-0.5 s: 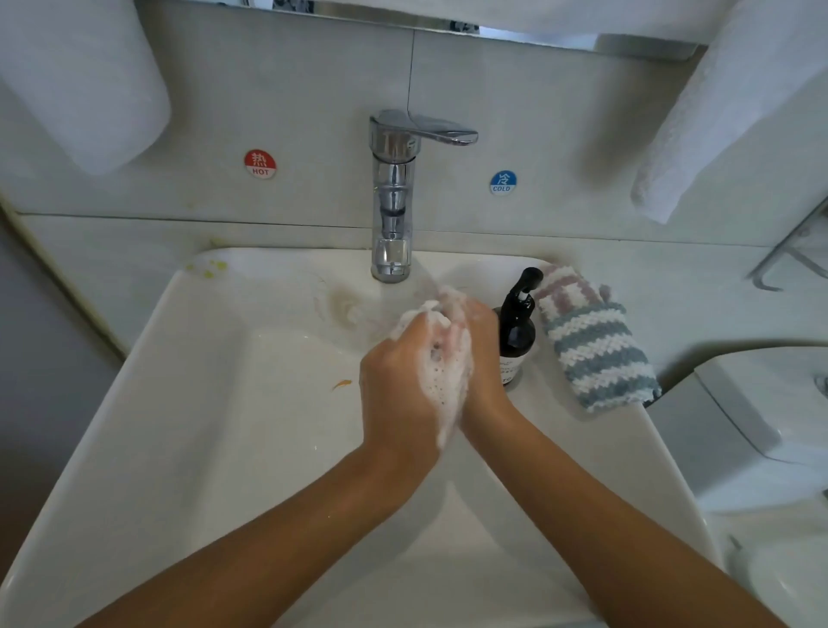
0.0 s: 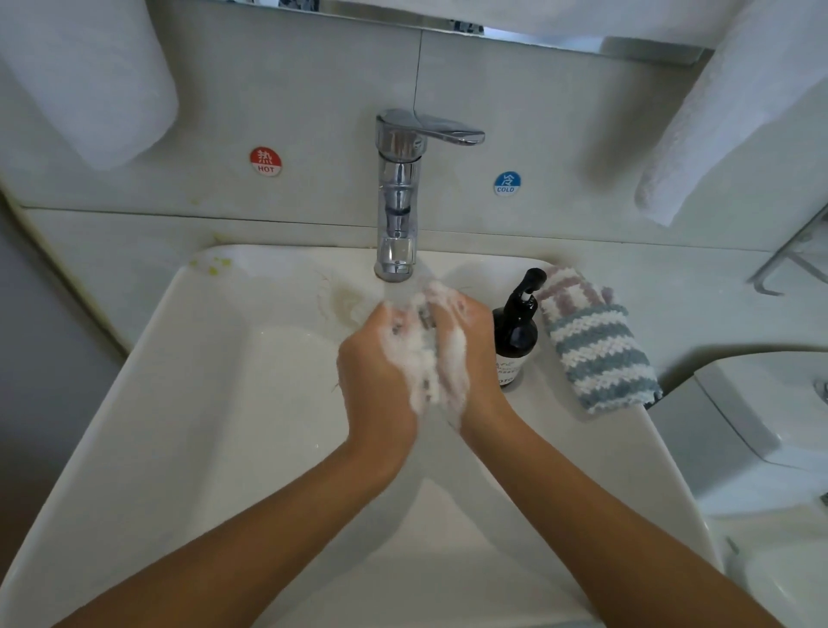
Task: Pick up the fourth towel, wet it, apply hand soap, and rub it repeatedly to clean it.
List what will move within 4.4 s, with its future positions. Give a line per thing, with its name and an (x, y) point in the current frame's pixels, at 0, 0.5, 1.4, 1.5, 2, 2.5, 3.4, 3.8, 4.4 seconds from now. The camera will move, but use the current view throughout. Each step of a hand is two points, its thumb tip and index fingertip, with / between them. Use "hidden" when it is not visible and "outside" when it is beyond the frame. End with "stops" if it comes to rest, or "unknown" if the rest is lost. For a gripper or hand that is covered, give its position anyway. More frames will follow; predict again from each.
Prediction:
blue-and-white striped towel: (426, 347) (400, 344) (403, 322) (403, 330) (401, 329) (434, 314) (440, 315) (443, 315) (433, 338)
left hand: (396, 321)/(411, 342) (376, 280)/(371, 320) (388, 310)/(391, 280) (377, 304)/(386, 280) (380, 273)/(388, 292) (405, 296)/(436, 327) unknown
right hand: (416, 301)/(404, 308) (399, 308)/(397, 316) (406, 300)/(410, 311) (408, 296)/(410, 312) (413, 314)/(410, 306) (449, 278)/(442, 307) unknown

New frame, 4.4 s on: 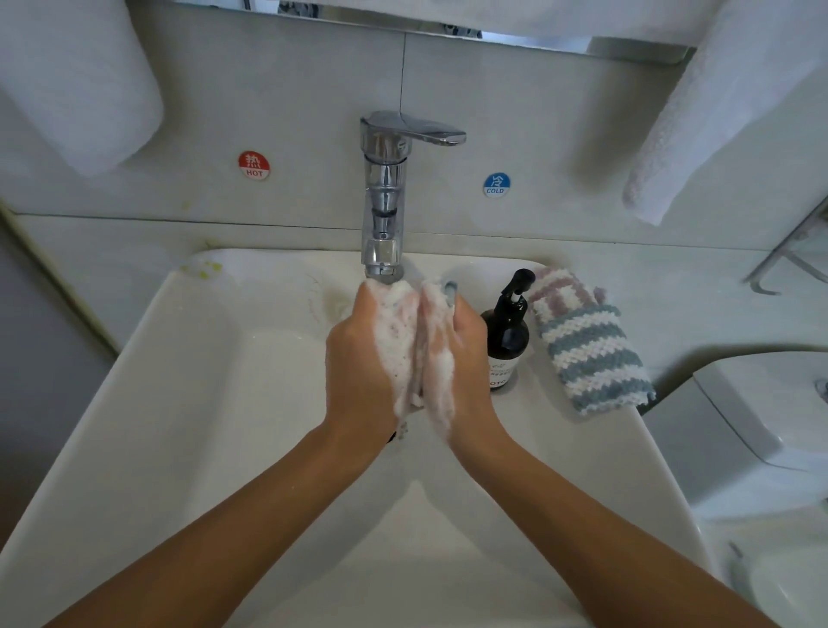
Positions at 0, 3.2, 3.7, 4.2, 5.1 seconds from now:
blue-and-white striped towel: (417, 339) (392, 354) (393, 316) (387, 325) (408, 321)
left hand: (400, 285)/(412, 290) (377, 306)/(385, 301) unknown
right hand: (428, 285)/(430, 329) (397, 303)/(379, 314) (367, 325)/(398, 274) (420, 344)/(393, 289) (419, 288)/(401, 326)

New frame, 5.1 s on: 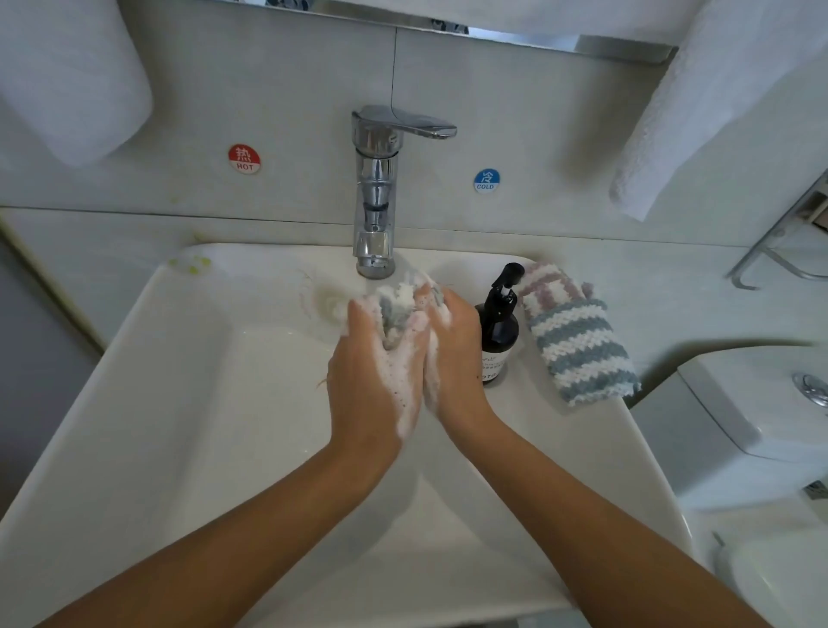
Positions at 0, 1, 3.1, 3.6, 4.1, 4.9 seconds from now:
blue-and-white striped towel: (400, 313) (390, 322) (416, 331) (408, 346) (399, 352) (406, 332)
left hand: (424, 302)/(403, 320) (346, 286)/(349, 329) unknown
right hand: (411, 281)/(393, 317) (379, 318)/(401, 285) (394, 311)/(404, 321) (405, 314)/(402, 317) (392, 328)/(408, 347) (448, 214)/(455, 225)

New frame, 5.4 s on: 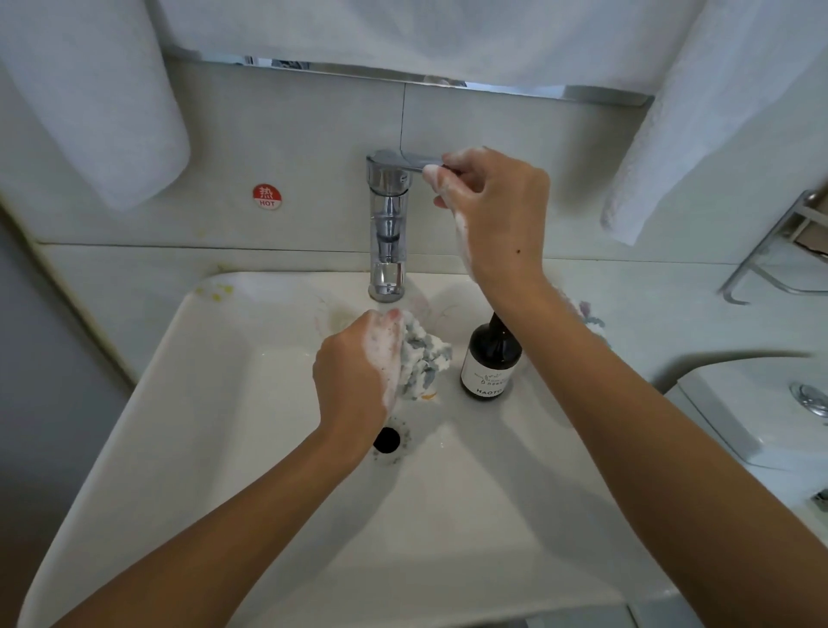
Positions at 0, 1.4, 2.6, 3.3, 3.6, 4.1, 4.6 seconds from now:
blue-and-white striped towel: (417, 355) hidden (415, 345) (381, 335) (395, 340) stops
left hand: (386, 313)/(385, 349) (403, 312)/(402, 328) (400, 311)/(405, 318) (382, 341)/(366, 307) (388, 312)/(389, 318) (382, 322)/(402, 359) (387, 325)/(383, 311)
right hand: (426, 164)/(438, 171) (400, 313)/(388, 343) (410, 331)/(403, 321) (365, 320)/(375, 316) (388, 339)/(382, 316) (395, 319)/(384, 354) (405, 326)/(414, 312)

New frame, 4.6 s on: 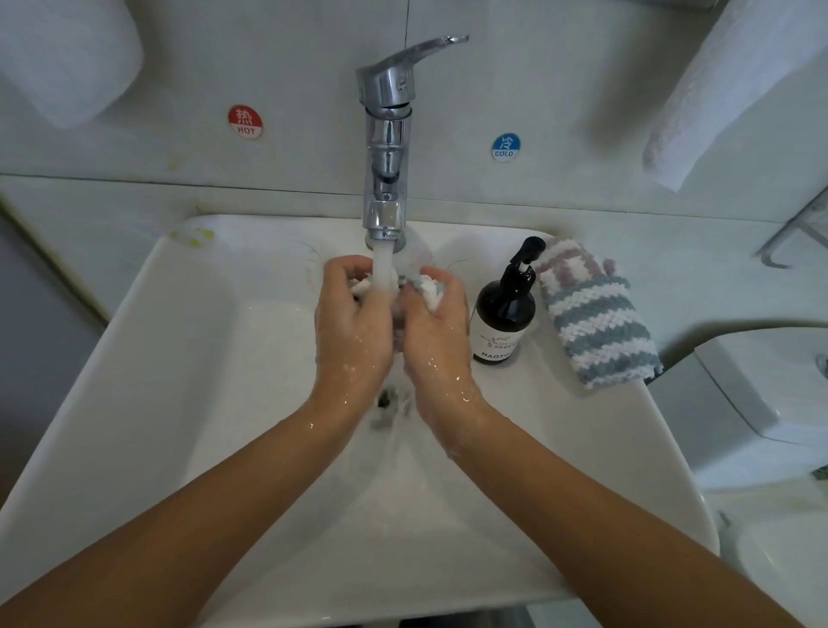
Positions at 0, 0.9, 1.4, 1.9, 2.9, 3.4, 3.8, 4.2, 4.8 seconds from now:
blue-and-white striped towel: (399, 298) (358, 285) (405, 287) (391, 307) (391, 299) (391, 295) (390, 303) (396, 304) (406, 306)
left hand: (384, 278)/(379, 261) (313, 248)/(344, 308) (399, 271)/(392, 272) (366, 269)/(376, 274) (387, 273)/(408, 307) (386, 270)/(376, 266) (373, 262)/(386, 293) (365, 254)/(395, 304) (385, 271)/(384, 274)
right hand: (405, 279)/(415, 263) (349, 279)/(348, 281) (397, 278)/(396, 271) (394, 258)/(369, 276) (386, 282)/(372, 306) (392, 292)/(386, 270) (375, 289)/(375, 282) (386, 265)/(375, 311) (400, 307)/(412, 251)

